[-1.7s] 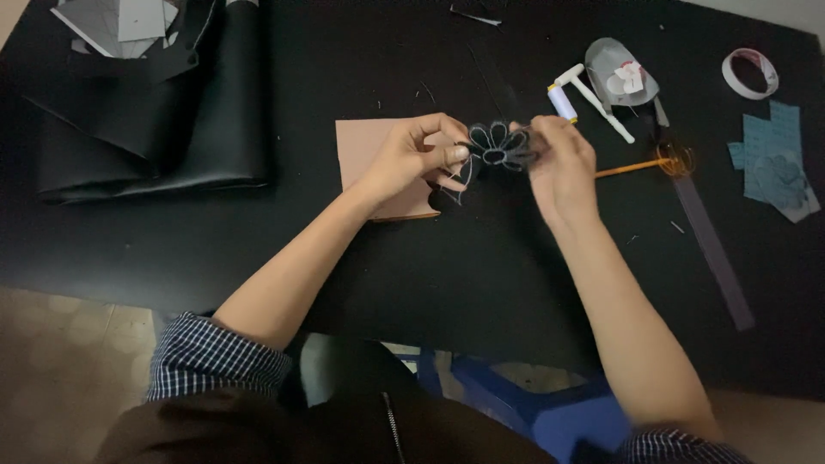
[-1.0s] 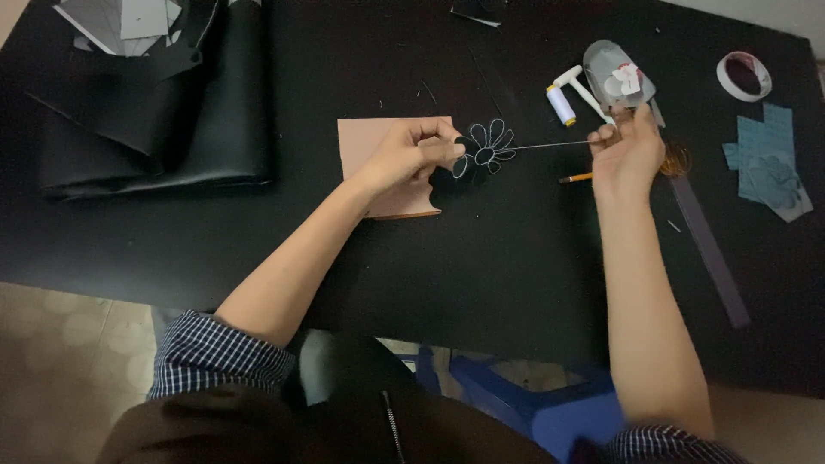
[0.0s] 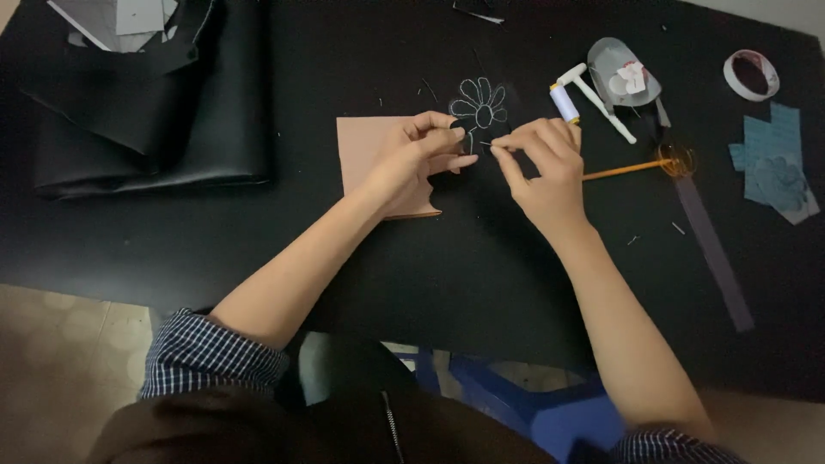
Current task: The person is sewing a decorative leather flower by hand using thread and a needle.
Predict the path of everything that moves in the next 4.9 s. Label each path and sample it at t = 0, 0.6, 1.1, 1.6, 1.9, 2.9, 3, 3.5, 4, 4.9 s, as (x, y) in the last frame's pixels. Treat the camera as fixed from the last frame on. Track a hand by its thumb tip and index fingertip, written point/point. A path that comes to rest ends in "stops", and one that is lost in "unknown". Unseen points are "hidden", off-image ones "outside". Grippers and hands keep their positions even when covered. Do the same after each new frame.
black leather flower with white stitching: (483, 116) (482, 124) (486, 128) (471, 118) (478, 123) (514, 139) (513, 134) (512, 129) (515, 129) (517, 139)
needle with white thread: (487, 144) (471, 161) (482, 149) (581, 119) (621, 123) (515, 181) (503, 187) stops
left hand: (464, 130)/(464, 127) (467, 138)/(468, 133) (474, 151)/(472, 142) (449, 122)/(449, 121) (455, 128)/(450, 129) (485, 149)/(491, 143) (481, 143)/(485, 138) (483, 135)/(490, 135) (484, 136)/(490, 138) (484, 143)/(490, 145)
right hand: (494, 145)/(495, 145) (476, 159)/(477, 161) (492, 146)/(491, 151) (607, 114)/(624, 99) (683, 106)/(686, 107) (511, 142)/(516, 137) (494, 144)/(501, 141) (501, 144)/(502, 140) (500, 138)/(504, 141) (512, 139)/(512, 144)

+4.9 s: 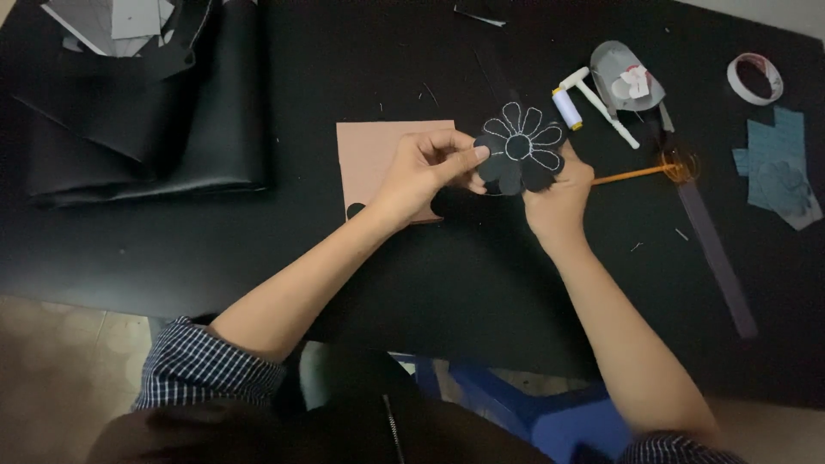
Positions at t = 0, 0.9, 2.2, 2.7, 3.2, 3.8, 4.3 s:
black leather flower with white stitching: (518, 148) (523, 158) (486, 136) (491, 138) (382, 61) (409, 73) (496, 133)
needle with white thread: (500, 196) hidden (487, 161) (488, 163) (482, 177) (520, 174) (491, 154)
left hand: (485, 153)/(491, 154) (490, 158)/(496, 165) (475, 150)/(475, 154) (470, 150)/(472, 155) (380, 80)/(385, 83) (402, 86)/(405, 96) (477, 143)/(483, 141)
right hand: (513, 148)/(514, 153) (513, 148)/(518, 146) (494, 155)/(497, 154) (490, 156)/(489, 161) (532, 146)/(530, 145) (580, 130)/(578, 121) (491, 163)/(493, 153)

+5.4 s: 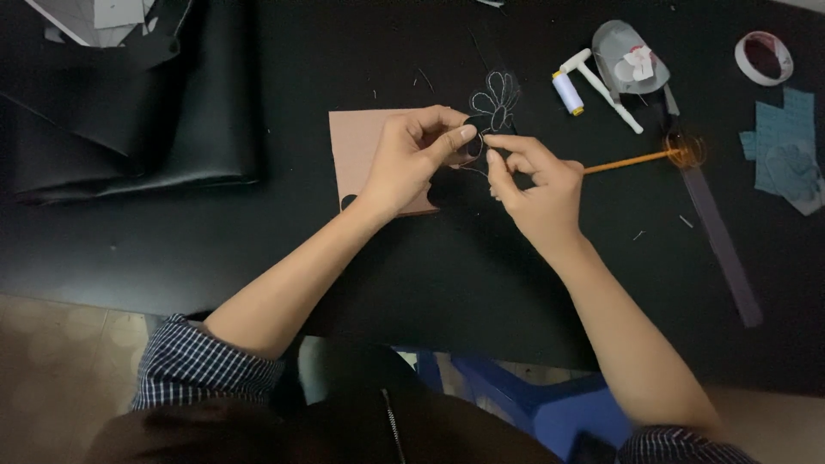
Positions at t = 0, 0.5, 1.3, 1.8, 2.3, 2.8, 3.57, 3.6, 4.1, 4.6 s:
black leather flower with white stitching: (496, 116) (501, 112) (511, 119) (425, 65) (490, 105) (497, 183) (482, 139) (482, 137) (467, 112) (467, 105)
needle with white thread: (483, 140) (487, 141) (493, 151) (454, 140) (455, 175) (462, 174) (556, 111) (557, 110) (610, 119) (613, 120)
left hand: (473, 130)/(479, 126) (479, 136)/(482, 128) (491, 153)/(493, 142) (410, 90)/(410, 94) (456, 126)/(461, 118) (479, 161)/(483, 152) (458, 131)/(458, 126) (456, 128)/(455, 126) (436, 108)/(435, 109) (433, 106)/(434, 104)
right hand: (490, 151)/(483, 141) (492, 149)/(487, 139) (503, 140)/(497, 140) (484, 172)/(483, 142) (619, 117)/(589, 88) (488, 162)/(483, 158) (611, 94)/(605, 94) (618, 93)/(611, 89) (696, 96)/(690, 88) (694, 98)/(698, 81)

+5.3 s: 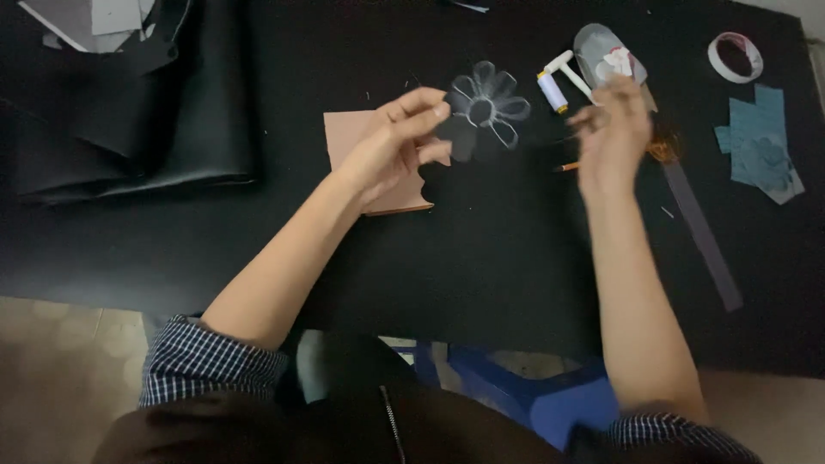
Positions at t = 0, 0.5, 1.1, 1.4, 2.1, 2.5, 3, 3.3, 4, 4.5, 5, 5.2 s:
black leather flower with white stitching: (481, 112) (498, 117) (499, 121) (501, 122) (499, 123) (500, 124) (498, 128) (501, 133) (505, 137) (478, 106) (474, 124) (475, 124)
needle with white thread: (567, 138) (490, 149) (474, 159) (477, 160) (480, 147) (479, 146) (474, 177) (475, 180) (475, 180) (463, 157) (460, 149) (466, 143)
left hand: (446, 116)/(456, 110) (472, 131)/(475, 129) (466, 129)/(474, 125) (465, 131)/(474, 131) (466, 132)/(475, 135) (466, 133)/(476, 137) (466, 136)/(469, 141) (469, 138)/(472, 140) (471, 142)/(478, 143) (447, 117)/(449, 121) (454, 144)/(460, 141) (451, 142)/(459, 141)
right hand: (595, 91)/(608, 79) (486, 139)/(487, 123) (479, 131)/(481, 128) (484, 136)/(490, 133) (483, 133)/(488, 126) (482, 135)/(486, 124) (475, 139)/(481, 132) (474, 143)/(479, 147) (477, 144)/(484, 150) (508, 136)/(517, 99) (463, 148)/(465, 142) (471, 142)/(473, 142)

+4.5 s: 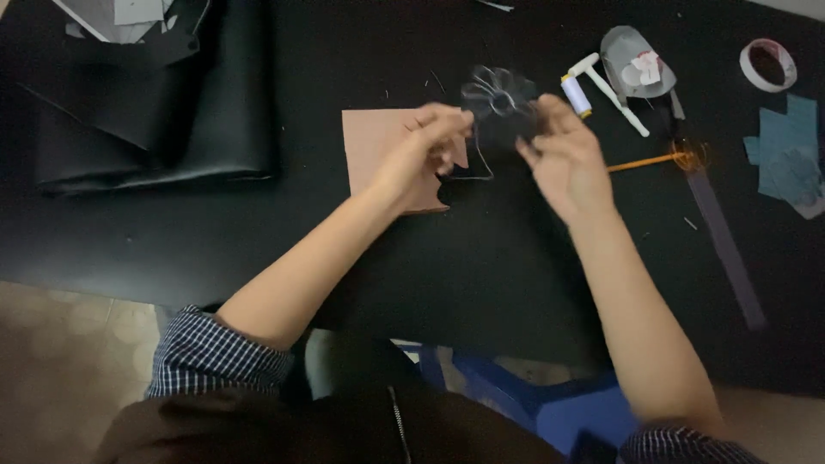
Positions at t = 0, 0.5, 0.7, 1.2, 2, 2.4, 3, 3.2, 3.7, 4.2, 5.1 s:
black leather flower with white stitching: (500, 106) (494, 124) (495, 124) (385, 52) (474, 95) (506, 110) (510, 111) (511, 111) (514, 110) (517, 113) (509, 110)
needle with white thread: (482, 157) (480, 150) (486, 144) (511, 129) (513, 177) (499, 140) (497, 141) (498, 142) (497, 140) (497, 141) (487, 137)
left hand: (469, 116)/(469, 120) (472, 144)/(479, 141) (470, 142)/(478, 141) (391, 71)/(392, 83) (472, 112)/(471, 104) (488, 131)/(492, 122) (488, 131)/(492, 123) (488, 131)/(493, 125) (490, 133)/(491, 120) (493, 139)/(494, 127) (481, 128)/(486, 116)
right hand: (530, 138)/(541, 100) (483, 148)/(485, 143) (491, 143)/(493, 143) (575, 106)/(568, 109) (541, 120)/(541, 110) (505, 148)/(503, 138) (502, 148)/(500, 139) (503, 149)/(499, 138) (503, 147)/(497, 139) (502, 145)/(497, 140) (491, 148)/(488, 157)

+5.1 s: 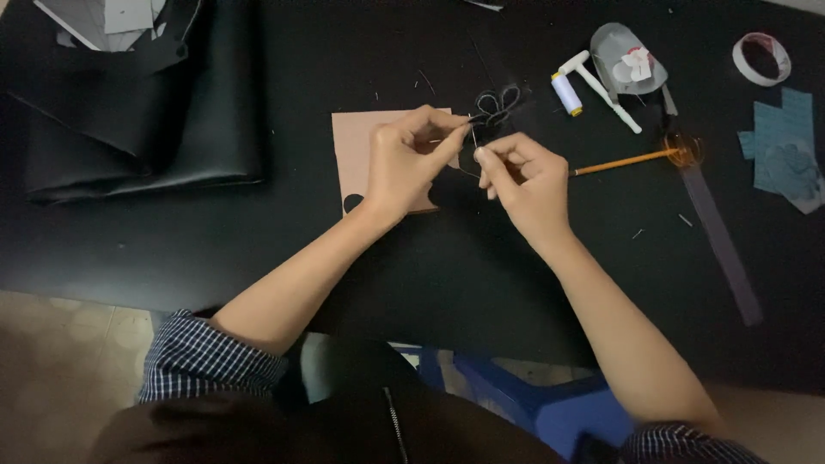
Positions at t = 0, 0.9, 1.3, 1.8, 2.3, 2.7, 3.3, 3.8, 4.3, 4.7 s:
black leather flower with white stitching: (495, 112) (423, 62) (485, 103) (507, 174) (502, 154) (495, 150) (481, 124) (485, 119) (488, 125) (481, 123)
needle with white thread: (474, 139) (455, 133) (464, 147) (463, 189) (462, 182) (567, 125) (509, 132) (469, 158) (478, 149) (574, 119)
left hand: (468, 130)/(472, 119) (403, 85)/(407, 86) (452, 121)/(452, 116) (480, 155)/(484, 145) (472, 147)/(478, 139) (470, 147)/(473, 140) (458, 132)/(460, 129) (455, 129)/(456, 124) (465, 135)/(465, 133) (463, 126)/(460, 123)
right hand: (479, 150)/(476, 160) (488, 153)/(479, 132) (586, 107)/(559, 96) (490, 157)/(497, 159) (569, 102)/(565, 116) (625, 91)/(621, 101) (523, 122)/(516, 129) (476, 154)/(478, 157) (486, 148)/(487, 154) (616, 88)/(614, 91)

